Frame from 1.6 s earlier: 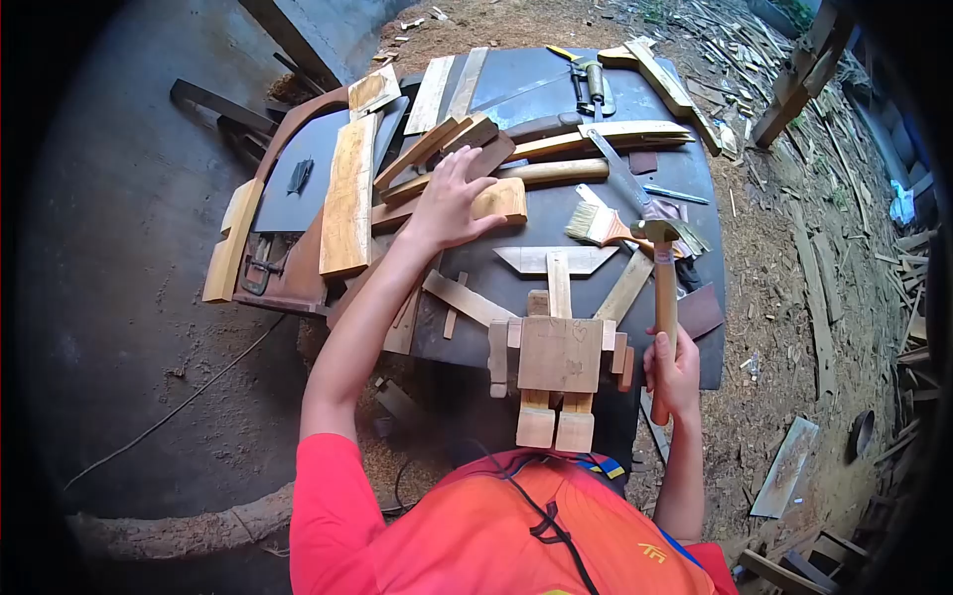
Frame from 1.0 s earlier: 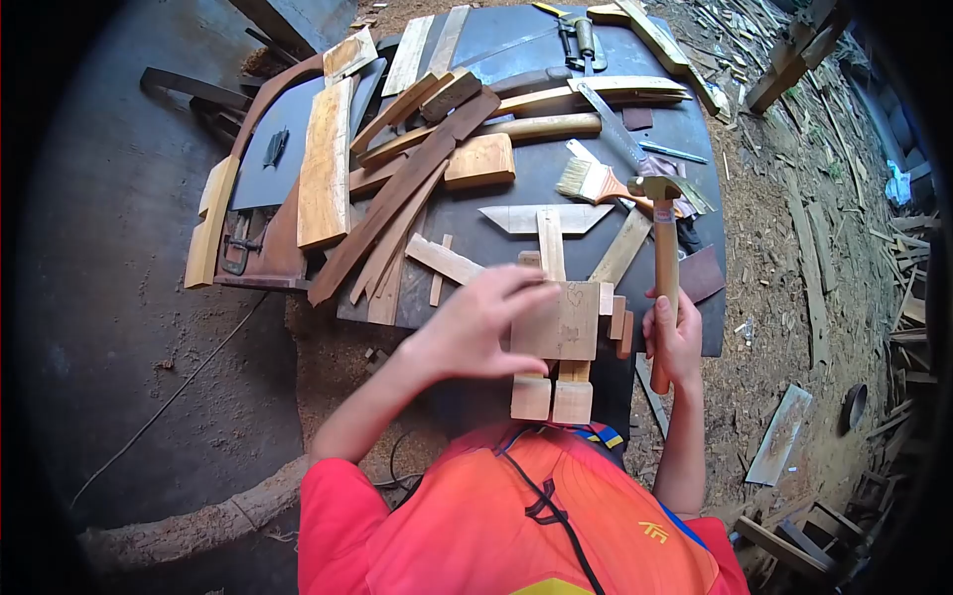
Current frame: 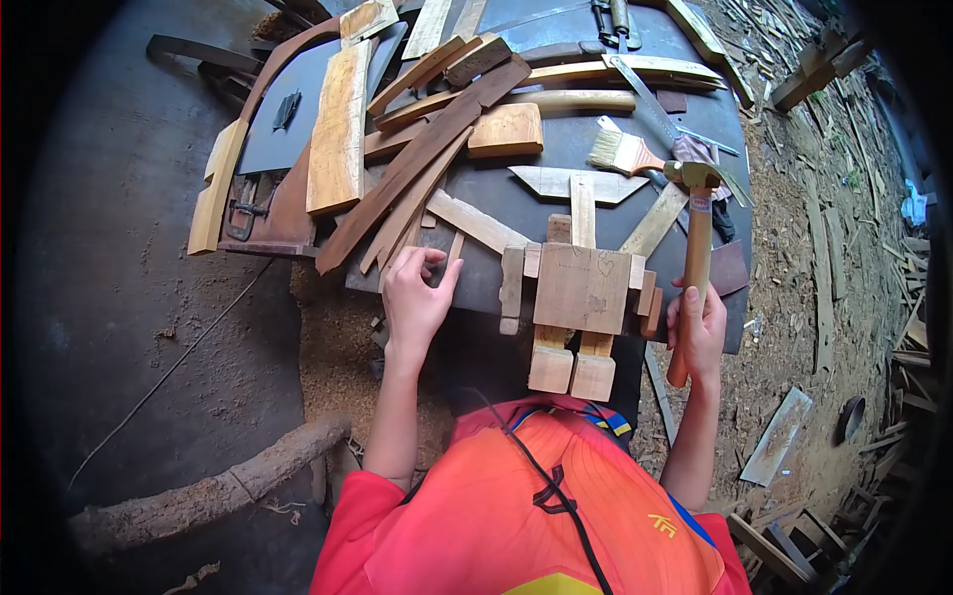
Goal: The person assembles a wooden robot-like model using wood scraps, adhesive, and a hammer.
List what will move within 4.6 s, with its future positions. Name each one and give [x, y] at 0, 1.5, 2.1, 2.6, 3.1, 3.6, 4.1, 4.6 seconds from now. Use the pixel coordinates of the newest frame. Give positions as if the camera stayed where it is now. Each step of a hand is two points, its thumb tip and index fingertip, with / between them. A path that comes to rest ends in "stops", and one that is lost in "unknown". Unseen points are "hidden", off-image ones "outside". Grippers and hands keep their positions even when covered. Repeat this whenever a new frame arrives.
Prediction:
small thin wooden strip: [454, 253] [454, 253] [454, 253] [437, 259] [442, 265] [579, 304] stops
left hand: [456, 265]/[440, 260] [581, 325]/[610, 249] [581, 314]/[601, 250] [443, 275]/[429, 267] [436, 278]/[424, 273] [547, 308]/[554, 297] stops

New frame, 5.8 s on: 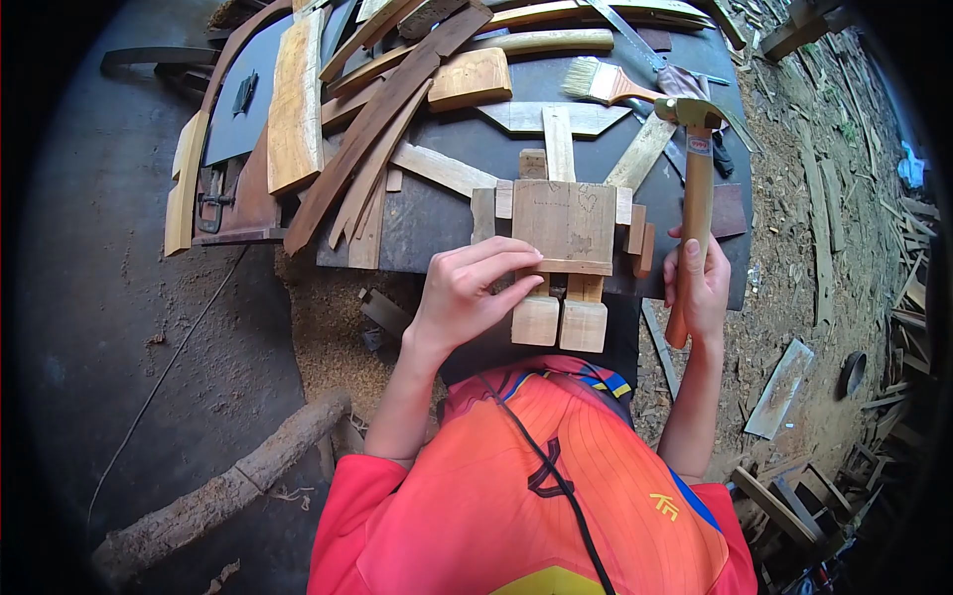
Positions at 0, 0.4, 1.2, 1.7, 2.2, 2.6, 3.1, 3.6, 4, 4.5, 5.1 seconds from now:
claw hammer with wooden handle: hidden [698, 206] [718, 210] [734, 214] [744, 219] [745, 217] [745, 217] [744, 217] [746, 215] stops
long blade with cloth-wrapped black handle: [670, 79] [670, 79] [670, 79] [666, 76] [649, 9] outside outside [595, 85] stops
paintbrush with orange handle: [608, 83] [608, 83] [608, 83] [608, 83] [588, 58] [570, 37] [545, 58] [471, 75] stops
left hand: [534, 277]/[538, 259] [406, 217]/[401, 207] [585, 113]/[579, 106] [697, 104]/[711, 76] [673, 24]/[676, 14] outside outside [676, 59]/[657, 50] [660, 23]/[656, 27] stops

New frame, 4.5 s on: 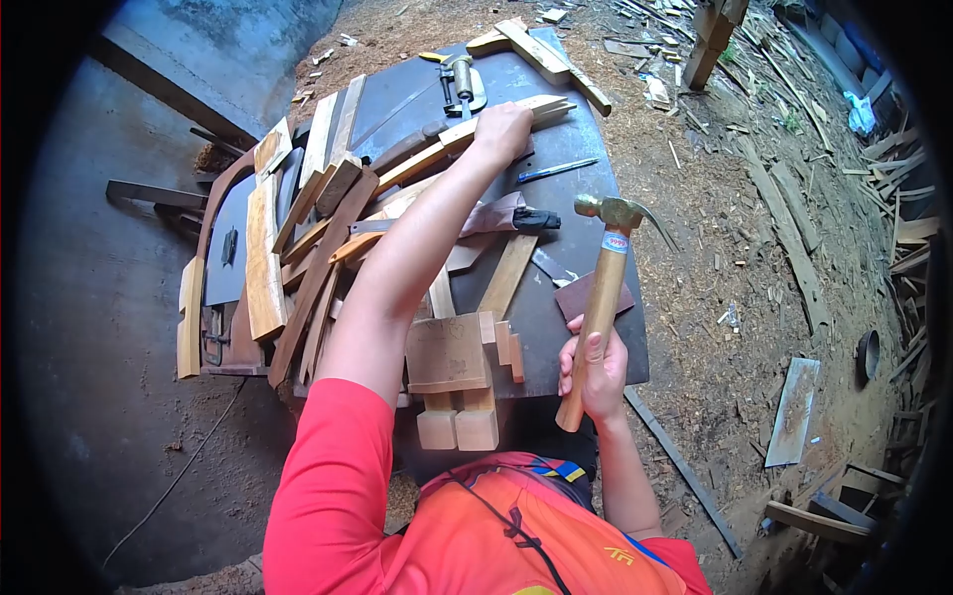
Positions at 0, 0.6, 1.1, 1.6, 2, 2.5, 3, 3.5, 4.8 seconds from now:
claw hammer with wooden handle: [603, 296] [606, 295] [606, 297] [600, 303] [589, 306] [586, 308] [584, 309] [581, 310] [489, 447]
left hand: [517, 128]/[515, 129] [518, 133]/[518, 133] [529, 137]/[522, 131] [437, 337]/[442, 330] [417, 398]/[417, 388] [429, 393]/[431, 382] [432, 393]/[434, 383] [431, 391]/[427, 368] [429, 393]/[414, 364]

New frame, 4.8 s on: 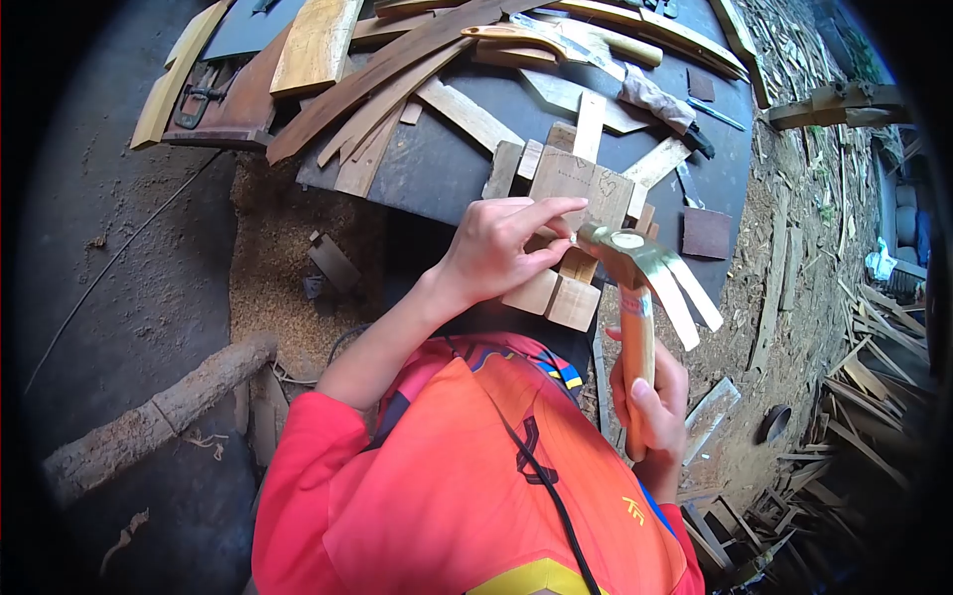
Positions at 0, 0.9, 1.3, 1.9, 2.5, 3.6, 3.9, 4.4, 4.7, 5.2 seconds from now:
claw hammer with wooden handle: [637, 335] [634, 335] [616, 332] [636, 335] [642, 326] [618, 342] [604, 345] [634, 332] [662, 317] [659, 316]
left hand: [559, 241]/[587, 200] [558, 242]/[584, 195] [558, 241]/[584, 195] [533, 257]/[545, 236] [527, 244]/[547, 227] [522, 239]/[544, 225] [523, 242]/[545, 227] [522, 242]/[542, 228] [532, 244]/[550, 234] [554, 244]/[564, 226]
right hand: [633, 377]/[611, 329] [630, 377]/[605, 335] [615, 366]/[592, 334] [631, 386]/[610, 331] [637, 369]/[619, 320] [618, 382]/[606, 335] [602, 368]/[590, 337] [637, 365]/[618, 322] [665, 360]/[641, 308] [661, 351]/[640, 306]

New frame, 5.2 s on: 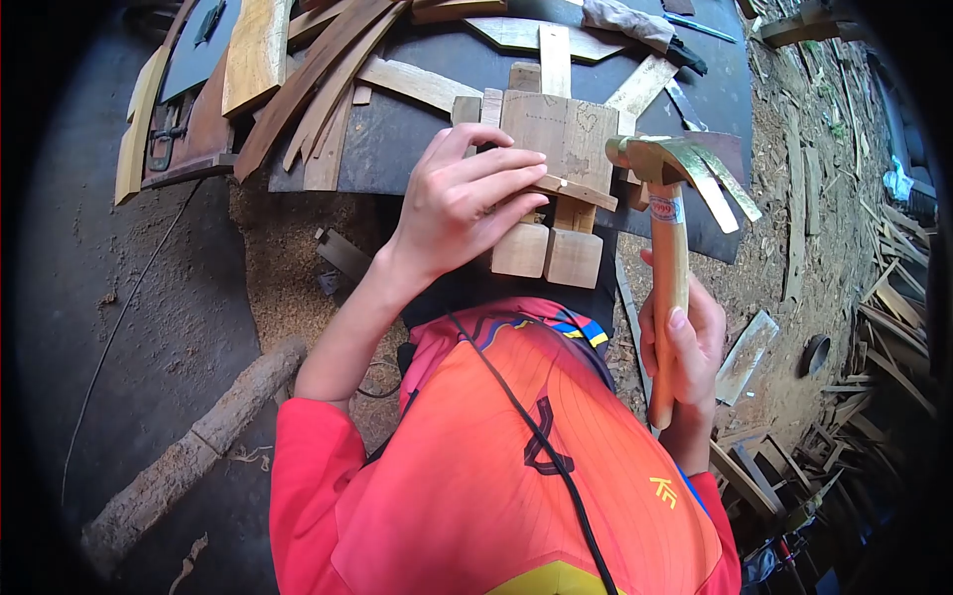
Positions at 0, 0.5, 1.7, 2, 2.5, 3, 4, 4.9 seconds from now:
claw hammer with wooden handle: [670, 262] [674, 264] [636, 269] [639, 268] [643, 275] [624, 280] [628, 278] [710, 233]
small thin wooden strip: [566, 187] [571, 179] [565, 179] [567, 177] [568, 178] [558, 176] [559, 177] [568, 158]
left hand: [533, 196]/[539, 174] [539, 181]/[551, 163] [538, 180]/[548, 164] [542, 183]/[544, 170] [539, 178]/[547, 163] [539, 180]/[547, 164] [540, 179]/[547, 164] [534, 155]/[530, 149]
right hand: [675, 305]/[647, 252] [679, 307]/[648, 254] [647, 305]/[626, 255] [652, 307]/[631, 258] [650, 330]/[625, 270] [636, 302]/[618, 274] [640, 305]/[622, 269] [699, 243]/[699, 210]

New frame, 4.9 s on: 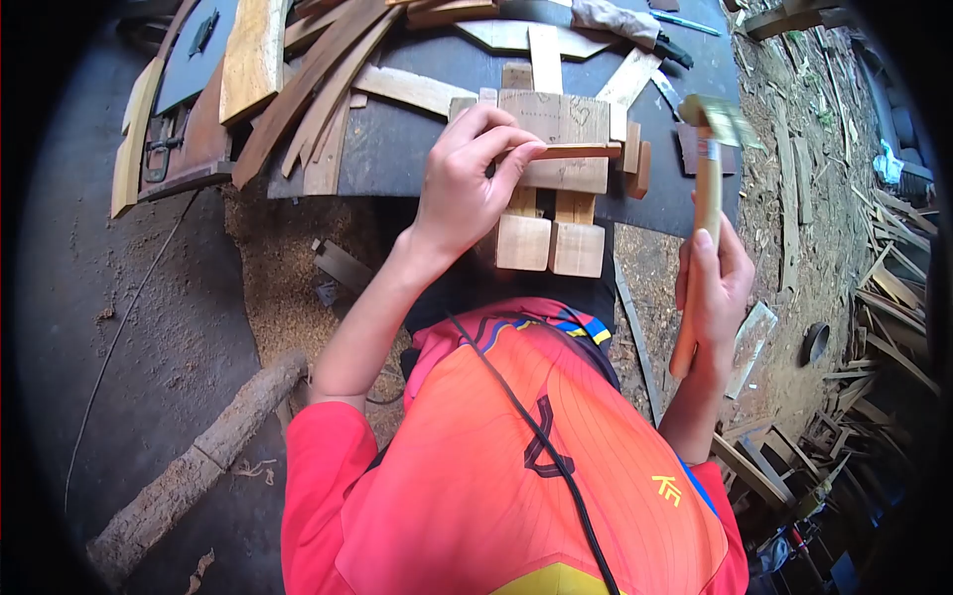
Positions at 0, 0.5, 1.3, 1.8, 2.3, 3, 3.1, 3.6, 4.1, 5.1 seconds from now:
claw hammer with wooden handle: [707, 216] [665, 143] stops
small thin wooden strip: [566, 150] [589, 141] [606, 207] [606, 208] [576, 175] hidden hidden hidden [567, 126] [537, 158]
left hand: [533, 149]/[529, 143] [548, 158]/[550, 164] [615, 162]/[621, 150] [604, 151]/[615, 139] [530, 107]/[560, 109] [510, 101]/[534, 80] [504, 100]/[526, 74] [493, 113]/[474, 32] [560, 182]/[524, 76] [513, 215]/[530, 168]
right hand: [697, 228]/[695, 197] [663, 175]/[683, 151] [614, 172]/[617, 172] [614, 144]/[603, 168] [595, 168]/[572, 169] [548, 159]/[569, 187] [548, 149]/[567, 185] [533, 159]/[561, 177] [574, 147]/[566, 179] [544, 157]/[559, 168]

